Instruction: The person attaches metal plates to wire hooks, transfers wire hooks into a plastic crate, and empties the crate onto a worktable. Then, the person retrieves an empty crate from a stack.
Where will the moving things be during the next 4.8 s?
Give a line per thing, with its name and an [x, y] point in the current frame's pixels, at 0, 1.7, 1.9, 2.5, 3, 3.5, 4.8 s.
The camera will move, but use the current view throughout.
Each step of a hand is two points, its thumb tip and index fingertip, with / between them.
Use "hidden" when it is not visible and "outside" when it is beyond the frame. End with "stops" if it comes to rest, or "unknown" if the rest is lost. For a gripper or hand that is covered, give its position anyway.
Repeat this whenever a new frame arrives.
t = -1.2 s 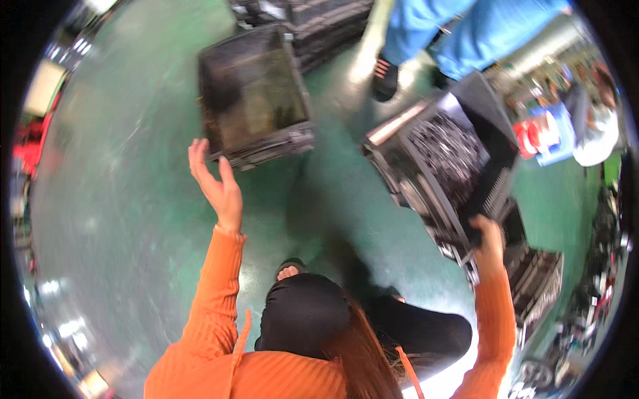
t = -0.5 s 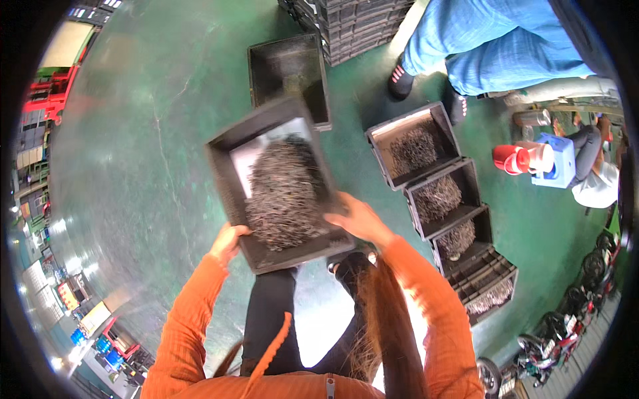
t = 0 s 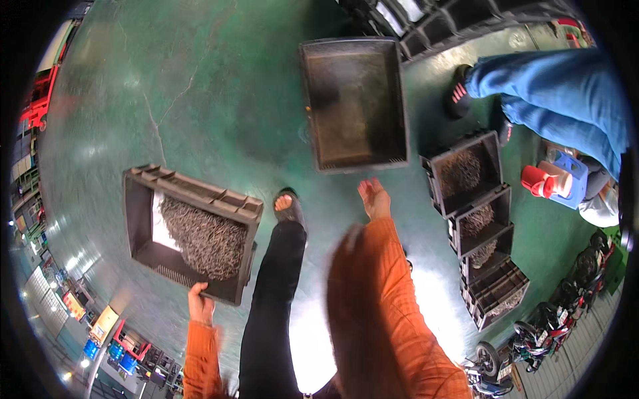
black plastic crate of wire hooks: [192, 234] [49, 96] [55, 78] hidden hidden hidden hidden
left hand: [205, 286]/[205, 278] [48, 115]/[45, 113] [53, 87]/[52, 89] unknown

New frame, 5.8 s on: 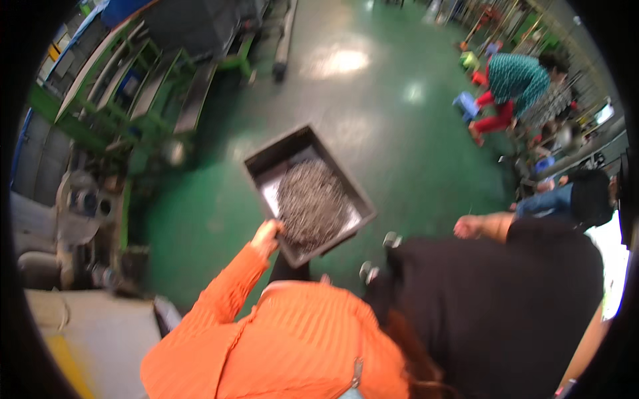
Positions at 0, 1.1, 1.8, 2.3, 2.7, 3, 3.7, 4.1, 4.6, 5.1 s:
black plastic crate of wire hooks: [308, 196] [341, 13] outside outside outside outside outside outside outside outside
left hand: [283, 228]/[283, 224] [334, 20]/[334, 22] outside outside outside outside outside stops
right hand: [446, 238]/[446, 242] [407, 32]/[406, 33] [414, 13]/[414, 15] outside outside outside outside outside outside outside

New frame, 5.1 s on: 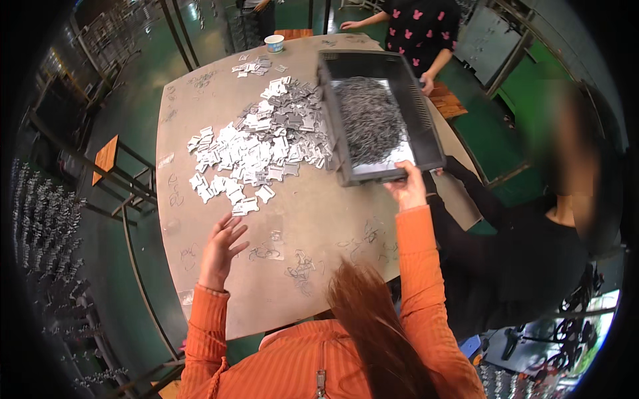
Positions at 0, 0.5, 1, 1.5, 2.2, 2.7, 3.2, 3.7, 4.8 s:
black plastic crate of wire hooks: [379, 118] [426, 100] [434, 85] [434, 79] [434, 79] hidden hidden hidden hidden
left hand: [229, 229]/[231, 215] [207, 238]/[205, 229] [222, 229]/[220, 222] [244, 234]/[243, 223] [243, 335]/[254, 343] [233, 386]/[235, 383] outside outside outside
right hand: [399, 164]/[397, 165] [437, 130]/[433, 133] [451, 103]/[449, 107] [419, 99]/[433, 98] [313, 245]/[310, 221] [224, 381]/[220, 379] outside [208, 396]/[209, 396] outside

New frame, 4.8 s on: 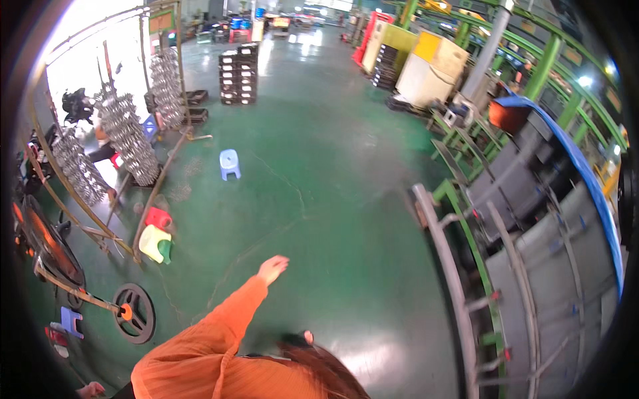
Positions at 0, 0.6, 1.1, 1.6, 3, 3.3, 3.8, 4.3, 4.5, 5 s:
empty black plastic crate: [387, 71] [387, 71] [387, 71] [387, 71] [387, 71] [388, 71] [389, 68] [375, 59] [366, 53] [347, 41]
left hand: [283, 268]/[284, 267] [314, 180]/[312, 182] [340, 138]/[338, 141] [357, 84]/[356, 85] [379, 63]/[378, 65] [379, 67]/[378, 69] [381, 67]/[381, 69] [367, 57]/[366, 59] [358, 50]/[358, 52] [341, 37]/[340, 39]
right hand: [350, 359]/[347, 360] [396, 201]/[397, 208] [404, 139]/[403, 140] [395, 113]/[395, 114] [399, 75]/[399, 75] [399, 72]/[398, 75] [397, 68]/[396, 69] [384, 59]/[383, 61] [376, 53]/[374, 55] [353, 41]/[351, 42]

